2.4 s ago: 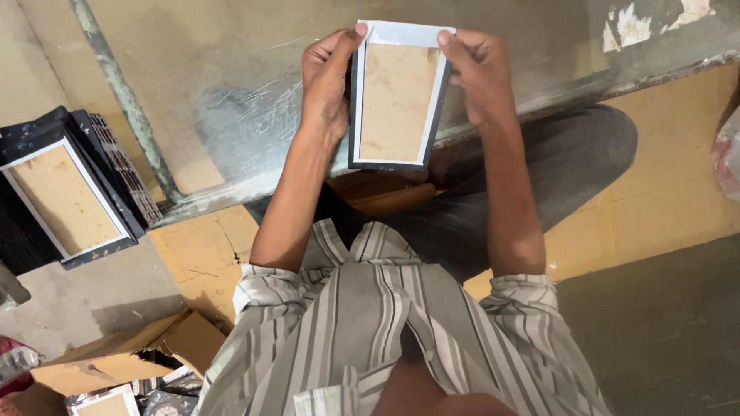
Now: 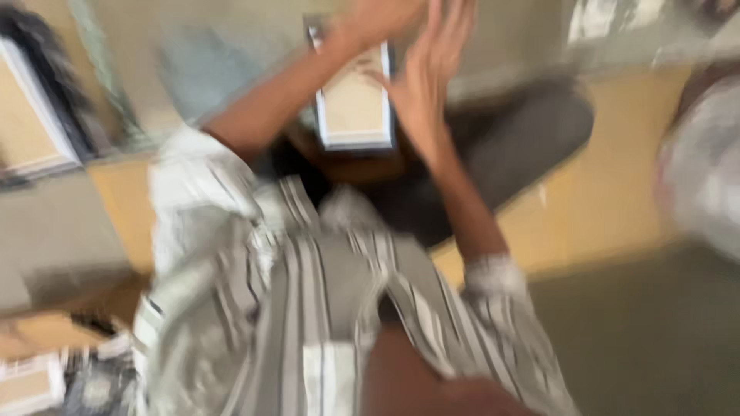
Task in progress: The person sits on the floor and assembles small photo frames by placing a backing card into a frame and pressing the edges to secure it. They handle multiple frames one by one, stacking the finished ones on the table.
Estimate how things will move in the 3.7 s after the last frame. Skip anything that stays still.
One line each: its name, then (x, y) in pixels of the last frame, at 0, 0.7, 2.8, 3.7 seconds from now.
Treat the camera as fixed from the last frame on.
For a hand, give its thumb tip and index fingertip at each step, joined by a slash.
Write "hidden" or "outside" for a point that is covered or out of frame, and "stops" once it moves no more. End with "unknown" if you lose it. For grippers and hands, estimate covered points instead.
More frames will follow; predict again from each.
black clock-print frame with tan backing: (353, 88) (336, 97) (74, 133) (74, 133)
dark printed frame with white edge flaps: hidden outside outside (380, 60)
right hand: (360, 86)/(441, 13) (370, 121)/(434, 53) (411, 87)/(448, 27) (393, 90)/(421, 26)

